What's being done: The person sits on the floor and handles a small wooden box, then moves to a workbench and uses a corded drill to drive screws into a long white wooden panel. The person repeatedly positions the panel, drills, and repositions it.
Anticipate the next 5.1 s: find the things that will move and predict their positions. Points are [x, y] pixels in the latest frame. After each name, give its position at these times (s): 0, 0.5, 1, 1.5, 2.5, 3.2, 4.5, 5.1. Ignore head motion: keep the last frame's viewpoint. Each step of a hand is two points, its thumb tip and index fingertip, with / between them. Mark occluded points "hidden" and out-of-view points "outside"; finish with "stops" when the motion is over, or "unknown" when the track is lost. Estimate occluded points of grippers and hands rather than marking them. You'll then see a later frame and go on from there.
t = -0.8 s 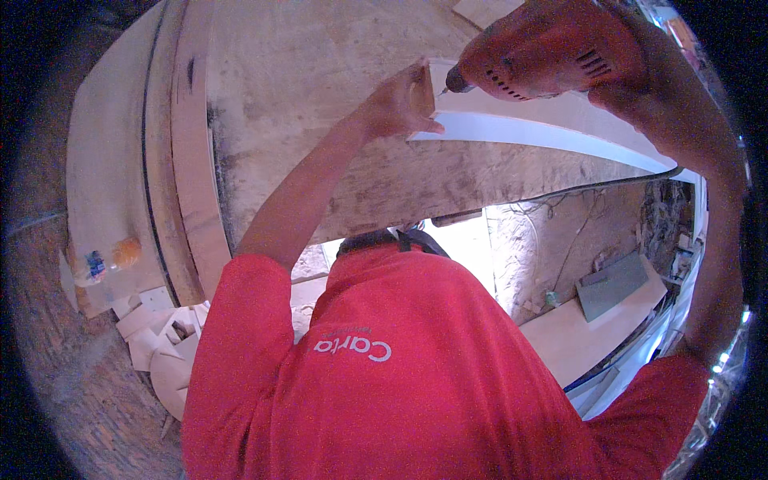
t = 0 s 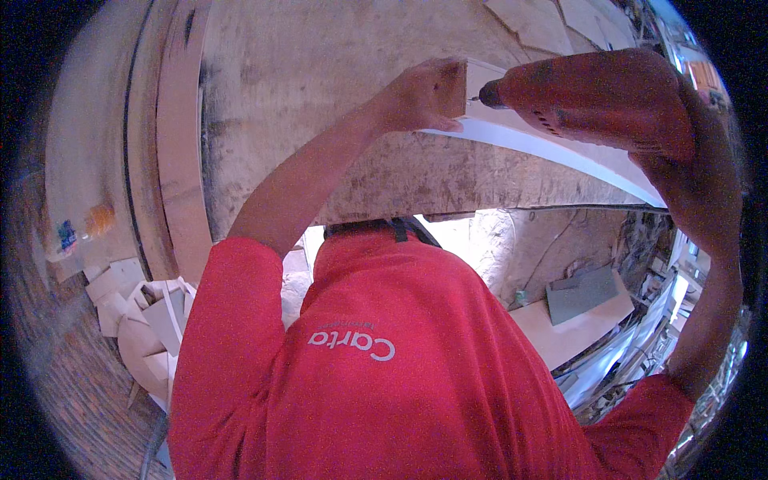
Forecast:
red corded drill: [588, 100] [587, 101] [584, 89] [594, 116] [592, 108] [593, 105] [607, 105] [619, 116]
left hand: [458, 131]/[465, 67] [459, 129]/[467, 70] [458, 127]/[461, 68] [451, 122]/[450, 62] [459, 125]/[463, 69] [462, 125]/[468, 62] [468, 116]/[457, 111] [462, 105]/[478, 76]
right hand: [650, 146]/[659, 85] [655, 144]/[664, 81] [634, 145]/[625, 70] [649, 171]/[626, 110] [629, 173]/[621, 114] [646, 183]/[645, 102] [644, 185]/[643, 120] [655, 195]/[651, 136]

